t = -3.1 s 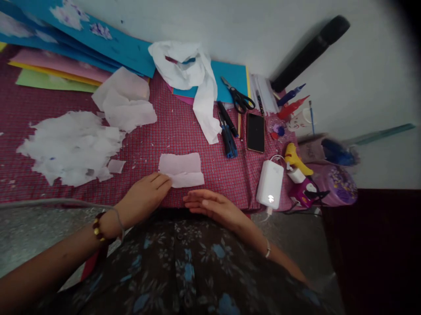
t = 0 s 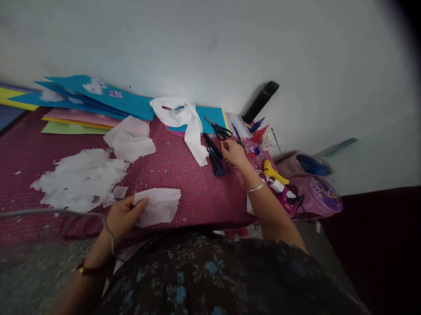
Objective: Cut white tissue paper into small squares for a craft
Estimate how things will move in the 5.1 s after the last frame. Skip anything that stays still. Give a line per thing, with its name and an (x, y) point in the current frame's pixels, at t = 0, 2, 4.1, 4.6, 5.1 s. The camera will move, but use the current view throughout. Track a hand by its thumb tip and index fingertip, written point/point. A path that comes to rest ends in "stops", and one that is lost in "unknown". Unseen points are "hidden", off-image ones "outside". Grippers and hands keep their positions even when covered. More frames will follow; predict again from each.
black-handled scissors: (218, 129) outside hidden outside outside
white tissue sheet: (158, 206) (136, 229) (142, 275) (148, 279) (147, 273)
left hand: (152, 204)/(149, 206) (115, 220)/(122, 215) (135, 282)/(135, 268) (144, 281)/(145, 268) (149, 275)/(157, 262)
right hand: (223, 148)/(222, 145) (242, 259)/(202, 242) unknown

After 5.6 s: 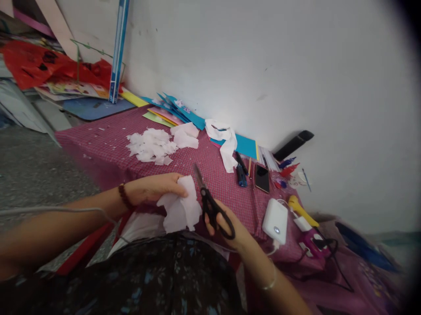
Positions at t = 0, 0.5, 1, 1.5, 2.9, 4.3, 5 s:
black-handled scissors: (209, 202) (228, 201) (225, 202) (184, 183) (165, 165) (164, 160) (220, 174)
white tissue sheet: (182, 205) (194, 178) stops
ragged white tissue strip: hidden (203, 181) (187, 166) (166, 146) (143, 140) (148, 148) (169, 147)
left hand: (187, 197)/(192, 195) (182, 170)/(193, 160) unknown
right hand: (220, 214)/(205, 209) (236, 214)/(220, 209) (233, 216)/(217, 213) (191, 192)/(181, 196) (165, 169)/(164, 177) (161, 164)/(165, 170) (216, 180)/(215, 178)

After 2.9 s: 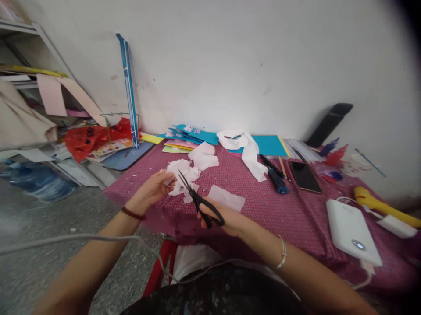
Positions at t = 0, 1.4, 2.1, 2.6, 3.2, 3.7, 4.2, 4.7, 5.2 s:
black-handled scissors: (196, 199) (193, 192) (254, 192) (282, 230) (285, 276) (272, 275) (265, 270) (262, 268) (261, 268)
white tissue sheet: (226, 199) (226, 199) (226, 199) (228, 204) (229, 216) (227, 220) (227, 225) stops
ragged white tissue strip: (170, 179) (176, 185) (194, 176) hidden hidden hidden hidden hidden hidden
left hand: (176, 176)/(172, 177) (180, 179)/(176, 178) (196, 179)/(198, 176) (224, 227)/(226, 230) (227, 237)/(231, 235) (227, 233)/(230, 241) (235, 245)/(234, 239) (233, 245)/(232, 242) (229, 239)/(230, 236)
right hand: (198, 205)/(198, 210) (191, 199)/(196, 202) (253, 201)/(250, 196) (286, 247)/(276, 226) (309, 301)/(283, 286) (292, 297)/(270, 280) (284, 294)/(268, 282) (282, 294)/(265, 279) (283, 293)/(266, 284)

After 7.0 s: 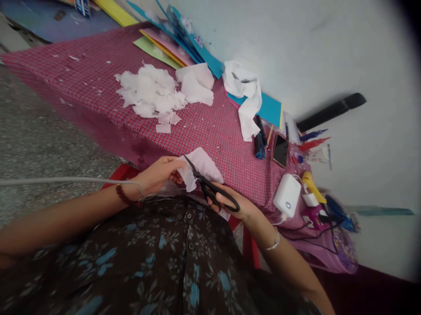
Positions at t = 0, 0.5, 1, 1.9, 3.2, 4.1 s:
black-handled scissors: (206, 185) (205, 183) (215, 177) (230, 216) (223, 207) (220, 207)
narrow white tissue strip: (187, 176) (189, 175) (214, 112) (215, 131) stops
left hand: (189, 167)/(188, 173) (189, 164)/(188, 171) (208, 105)/(208, 110) (212, 181)/(208, 183) (206, 189)/(203, 191) (204, 185)/(202, 190)
right hand: (217, 196)/(208, 200) (211, 191)/(206, 192) (229, 189)/(211, 187) (240, 239)/(226, 221) (235, 224)/(223, 222) (228, 223)/(219, 216)

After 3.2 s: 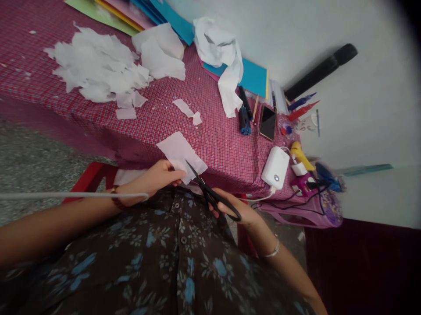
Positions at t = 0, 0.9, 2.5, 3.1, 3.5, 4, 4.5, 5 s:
black-handled scissors: (207, 192) (205, 192) (200, 184) (200, 170) (226, 109) (229, 69) (176, 44) (149, 22)
white tissue sheet: (182, 156) (181, 156) (180, 162) (180, 155) (192, 98) (183, 48) outside outside
left hand: (187, 175)/(185, 178) (186, 172)/(184, 177) (182, 162)/(183, 171) (187, 155)/(185, 166) (199, 90)/(193, 94) (199, 45)/(189, 44) (136, 10)/(139, 13) (102, 2)/(104, 12)
right hand: (219, 207)/(211, 205) (213, 207)/(206, 201) (213, 203)/(202, 200) (208, 186)/(201, 185) (235, 118)/(219, 126) (234, 71)/(218, 90) (187, 51)/(179, 78) (153, 22)/(163, 59)

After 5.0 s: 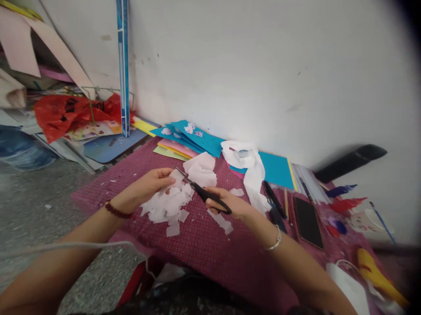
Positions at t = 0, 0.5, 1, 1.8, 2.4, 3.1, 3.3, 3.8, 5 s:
black-handled scissors: (201, 192) (200, 195) (196, 195) (197, 201) (201, 203) (237, 214) (251, 207) (266, 212) (222, 230)
white tissue sheet: (176, 178) (168, 170) (173, 173) (171, 181) (167, 182) (209, 186) (190, 181) hidden hidden
narrow white tissue strip: (221, 221) (221, 221) (221, 221) (221, 221) (221, 221) (221, 221) (221, 221) (225, 221) (186, 204)
left hand: (178, 184)/(177, 184) (170, 175)/(164, 179) (175, 178)/(169, 182) (176, 190)/(171, 191) (173, 189)/(165, 191) (215, 198)/(211, 196) (192, 187)/(191, 186) (226, 223)/(230, 221) (196, 199)/(188, 197)
right hand: (204, 202)/(206, 204) (204, 208)/(198, 200) (193, 207)/(193, 198) (196, 217)/(193, 201) (207, 220)/(198, 206) (262, 234)/(239, 230) (269, 228)/(244, 216) (276, 231)/(255, 224) (234, 256)/(213, 228)

